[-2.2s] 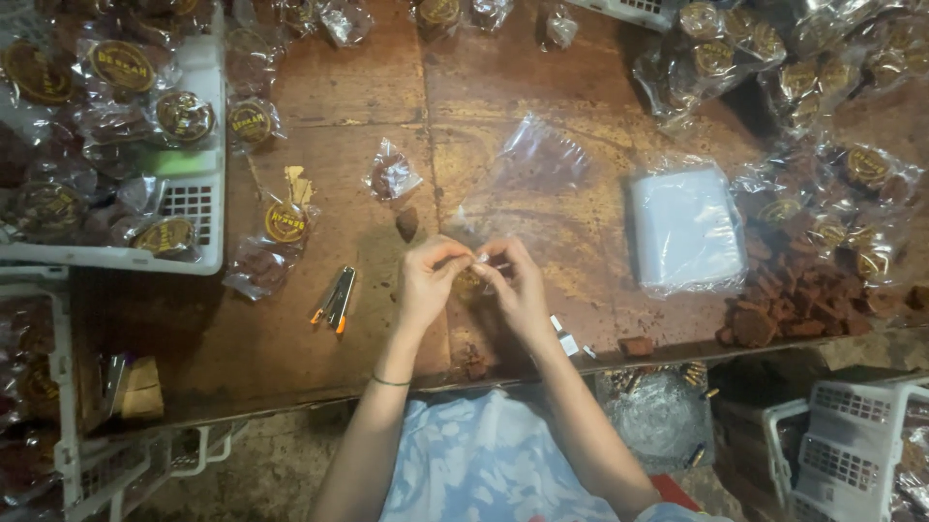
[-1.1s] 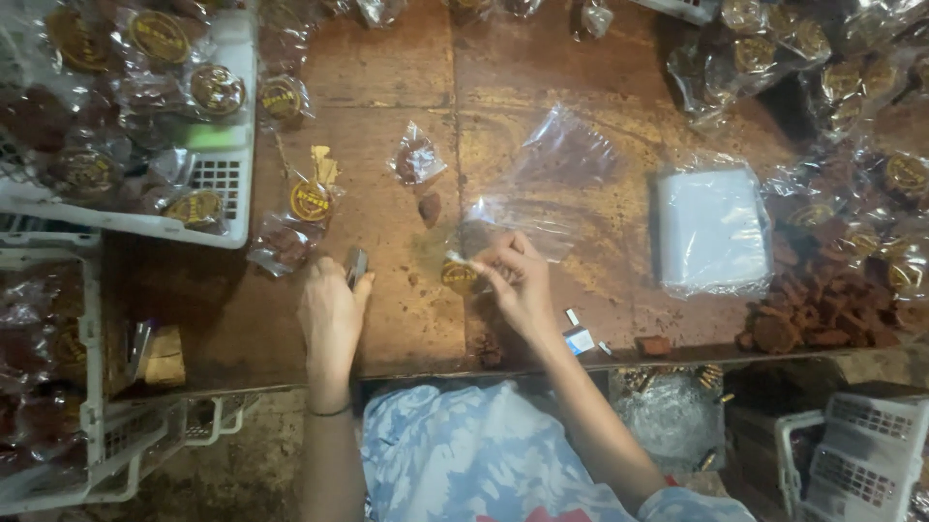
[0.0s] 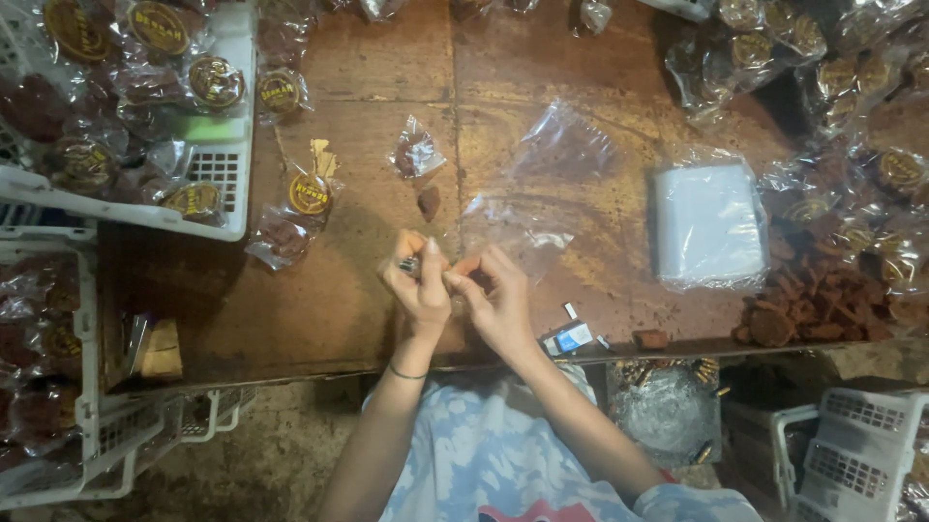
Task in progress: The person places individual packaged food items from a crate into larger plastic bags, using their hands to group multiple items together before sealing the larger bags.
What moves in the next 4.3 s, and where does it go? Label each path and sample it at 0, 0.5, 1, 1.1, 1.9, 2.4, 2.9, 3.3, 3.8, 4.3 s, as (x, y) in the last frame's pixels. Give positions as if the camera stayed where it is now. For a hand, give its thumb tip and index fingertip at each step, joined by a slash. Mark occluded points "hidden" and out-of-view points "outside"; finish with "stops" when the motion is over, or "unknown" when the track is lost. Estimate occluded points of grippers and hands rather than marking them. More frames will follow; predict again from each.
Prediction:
metal stapler with orange tips: (412, 264) (379, 243) (360, 244) (356, 244) (325, 246) stops
large clear plastic bag: (540, 181) (540, 181) (540, 181) (540, 181) (540, 181) (553, 179) (568, 199) (566, 157) (605, 197) (609, 160)
wrapped brown disc with gold label: (456, 283) (430, 271) (459, 251) (457, 254) (464, 258) (469, 261) (493, 224) (527, 223) (524, 212) (518, 207)
wrapped brown disc with yellow label: (309, 194) (309, 194) (311, 181) (368, 209) (389, 224) (461, 257) (489, 226) hidden hidden hidden
left hand: (419, 238)/(433, 263) (400, 222)/(396, 254) (326, 195)/(322, 175) (362, 206)/(372, 187) (404, 247)/(410, 218) (472, 275)/(430, 205) (487, 220)/(471, 209) (529, 242)/(519, 185) (534, 229)/(552, 200) (522, 212)/(481, 170)
right hand: (448, 273)/(456, 276) (437, 288)/(446, 279) (483, 255)/(484, 247) (478, 254)/(480, 245) (485, 269)/(496, 241) (514, 250)/(524, 249) (537, 237)/(545, 232) (532, 204)/(525, 192) (539, 212)/(530, 206) (575, 222)/(579, 215)

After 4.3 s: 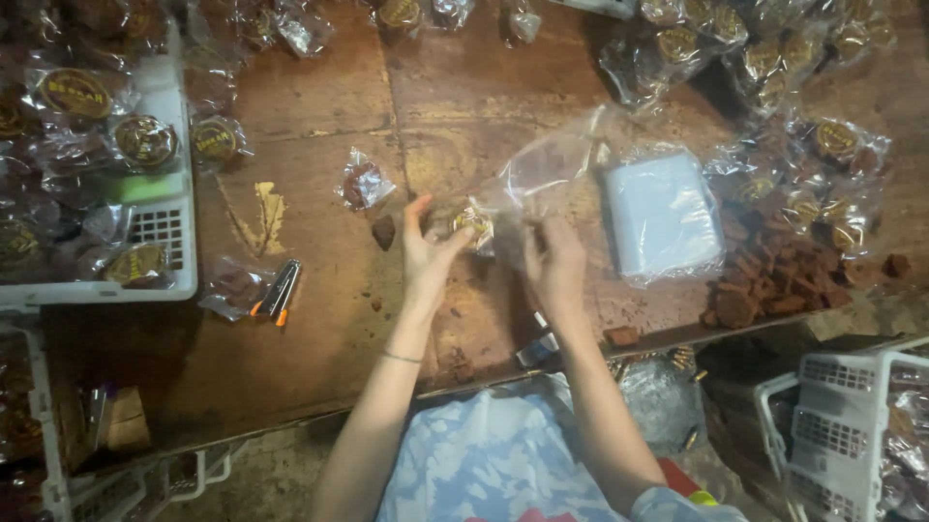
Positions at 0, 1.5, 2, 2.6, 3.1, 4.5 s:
large clear plastic bag: (544, 177) (481, 178) (481, 188) (480, 178) (479, 182) (480, 173)
wrapped brown disc with gold label: (472, 226) (461, 217) (460, 187) stops
wrapped brown disc: hidden hidden hidden (227, 196) (305, 228) (425, 238)
left hand: (475, 231)/(430, 194) (471, 257)/(477, 206) (213, 142)/(199, 122) (283, 182)/(267, 161) (326, 230)/(302, 205) (459, 257)/(417, 221)
right hand: (527, 235)/(531, 228) (490, 272)/(507, 267) (498, 280)/(510, 284) (491, 282)/(499, 281) (492, 282)/(499, 282) (453, 243)/(455, 244)

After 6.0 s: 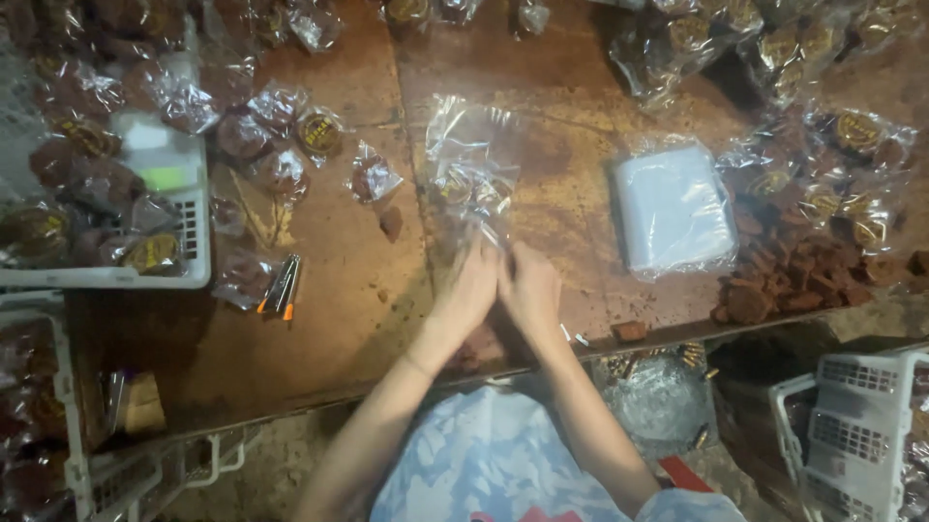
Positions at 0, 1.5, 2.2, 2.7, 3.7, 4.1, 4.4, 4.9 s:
large clear plastic bag: (473, 167) (475, 197) (477, 188) (480, 185) (465, 214) (459, 222) (458, 218) (467, 215)
wrapped brown disc: (283, 171) (315, 185) (463, 255) (465, 227) hidden hidden hidden hidden
wrapped brown disc: (242, 135) (242, 135) (242, 135) (242, 135) (242, 135) (242, 135) (264, 148) (297, 167)
left hand: (484, 265)/(490, 239) (332, 188)/(311, 174) (489, 262)/(476, 238) (469, 217)/(455, 212) (446, 245)/(450, 214) (247, 174)/(196, 155) (278, 134)/(222, 130) (321, 176)/(281, 156)
right hand: (498, 263)/(507, 270) (492, 278)/(502, 260) (488, 253)/(489, 256) (473, 269)/(479, 270) (445, 186)/(453, 135) (441, 192)/(441, 141) (457, 193)/(456, 144) (452, 303)/(455, 256)

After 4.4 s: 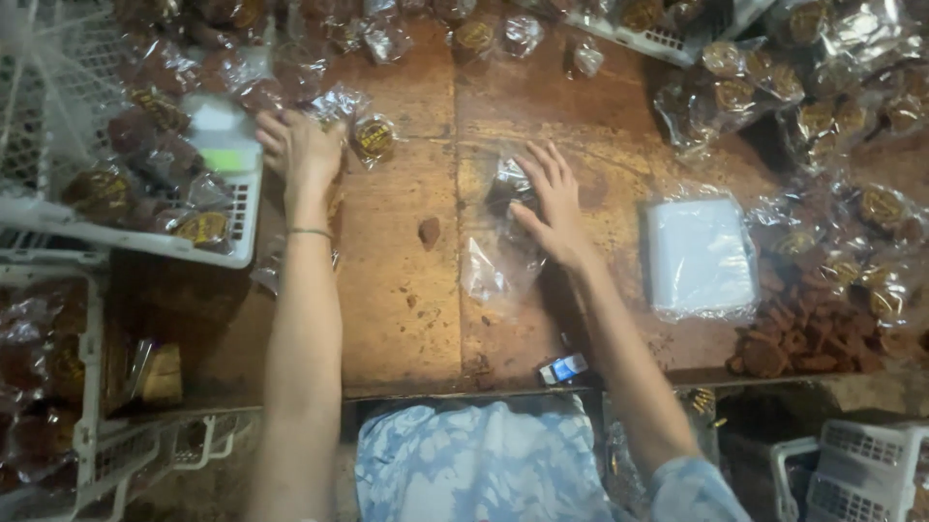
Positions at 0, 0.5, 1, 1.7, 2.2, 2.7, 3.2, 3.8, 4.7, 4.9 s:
large clear plastic bag: (504, 232) (519, 230) (519, 232) (528, 215) (535, 220) (533, 220) (534, 222) (522, 229) stops
wrapped brown disc with gold label: (373, 138) (373, 138) (373, 138) (373, 138) (373, 138) (373, 138) (373, 138) (373, 138) (341, 86) (342, 106)
wrapped brown disc: (323, 143) (354, 161) (396, 206) (509, 270) (525, 273) (541, 267) (544, 261) hidden hidden hidden
left hand: (340, 127)/(288, 116) (374, 172)/(340, 148) (408, 221)/(386, 176) (518, 298)/(520, 280) (532, 293)/(525, 259) (546, 285)/(528, 258) (545, 264)/(541, 270) (523, 263)/(522, 255) (375, 116)/(370, 84) (366, 132)/(360, 110)
right hand: (508, 208)/(512, 162) (492, 311)/(501, 267) (506, 297)/(513, 279) (516, 279)/(518, 274) (533, 301)/(543, 281) (533, 313)/(535, 321) (533, 313)/(537, 321) (521, 216)/(530, 185) (506, 223)/(520, 178) (505, 224)/(519, 177)

